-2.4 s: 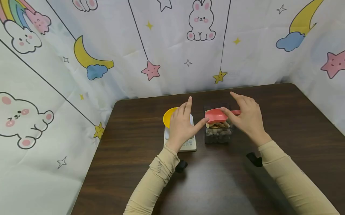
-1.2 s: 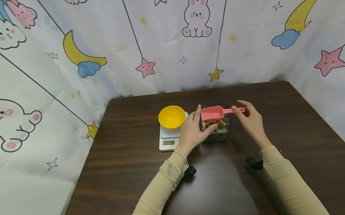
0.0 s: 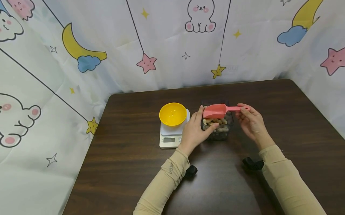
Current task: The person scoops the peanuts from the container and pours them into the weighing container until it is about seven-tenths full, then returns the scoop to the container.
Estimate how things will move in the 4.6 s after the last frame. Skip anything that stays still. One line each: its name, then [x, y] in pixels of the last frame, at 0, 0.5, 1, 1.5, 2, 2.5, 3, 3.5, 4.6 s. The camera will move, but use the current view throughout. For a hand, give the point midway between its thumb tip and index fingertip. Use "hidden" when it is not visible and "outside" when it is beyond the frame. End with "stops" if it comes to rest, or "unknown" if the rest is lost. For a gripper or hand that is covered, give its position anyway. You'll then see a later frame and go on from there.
pink plastic scoop: [221, 110] [227, 105] [224, 110] [223, 110] [221, 111] [219, 112] [220, 113] [221, 114] [224, 115]
right hand: [243, 107] [246, 98] [239, 103] [239, 105] [238, 108] [236, 109] [236, 108] [239, 110] [243, 113]

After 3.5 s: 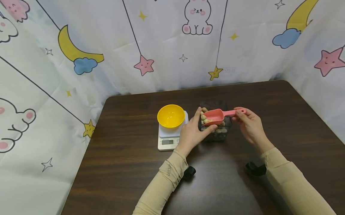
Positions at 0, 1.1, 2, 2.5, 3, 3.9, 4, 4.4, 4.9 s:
pink plastic scoop: [219, 115] [221, 116] [216, 101] [205, 97] [195, 98] [192, 104] stops
scoopful of peanuts: [205, 119] [206, 118] [201, 104] [190, 102] [181, 104] [177, 115] [175, 118] [173, 121] [173, 121]
left hand: [209, 116] [210, 116] [193, 104] [173, 100] [167, 110] [170, 118] [171, 119] [171, 118] [172, 113]
right hand: [237, 111] [241, 114] [237, 98] [223, 92] [212, 92] [204, 97] [204, 97] [204, 96] [207, 94]

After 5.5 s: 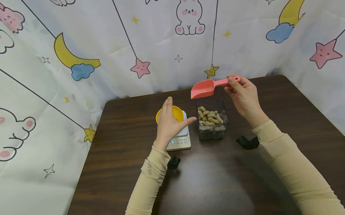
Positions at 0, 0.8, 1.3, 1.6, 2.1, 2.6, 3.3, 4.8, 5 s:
pink plastic scoop: [210, 87] [221, 100] [220, 104] [219, 103] [221, 104] [221, 105] [217, 106] [219, 106] [220, 107]
right hand: [231, 78] [241, 92] [239, 96] [236, 93] [230, 93] [226, 96] [224, 101] [230, 101] [233, 101]

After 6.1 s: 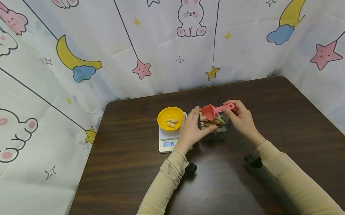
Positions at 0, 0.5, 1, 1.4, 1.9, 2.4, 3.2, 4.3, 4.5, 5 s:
pink plastic scoop: [213, 111] [215, 111] [217, 111] [218, 111] [218, 105] [206, 98] [189, 102] [188, 107] [188, 107] [189, 104]
scoopful of peanuts: [203, 117] [202, 116] [203, 116] [203, 115] [203, 110] [191, 103] [176, 109] [172, 122] stops
right hand: [226, 107] [231, 106] [235, 106] [237, 107] [238, 101] [226, 91] [205, 94] [200, 98] [200, 98] [202, 95]

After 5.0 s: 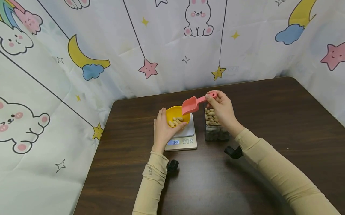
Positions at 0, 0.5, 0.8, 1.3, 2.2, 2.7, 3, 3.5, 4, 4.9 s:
pink plastic scoop: [195, 103] [212, 93] [228, 94] [229, 101] [227, 105] [225, 105] [225, 106] [225, 107] [224, 107] [221, 108]
left hand: [176, 115] [190, 110] [202, 112] unknown
right hand: [208, 94] [230, 83] [247, 82] [242, 88] [234, 95] [233, 98] [232, 99] [236, 97] [237, 97] [235, 100]

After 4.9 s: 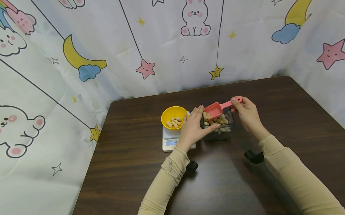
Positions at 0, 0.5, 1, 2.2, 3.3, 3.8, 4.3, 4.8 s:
pink plastic scoop: [219, 108] [222, 109] [224, 105] [200, 98] [192, 105] [193, 105] [195, 102] [210, 92]
scoopful of peanuts: [206, 116] [207, 115] [210, 110] [187, 104] [182, 112] [177, 119] stops
right hand: [233, 100] [237, 101] [241, 97] [216, 89] [204, 95] [203, 95] [208, 91] [226, 81]

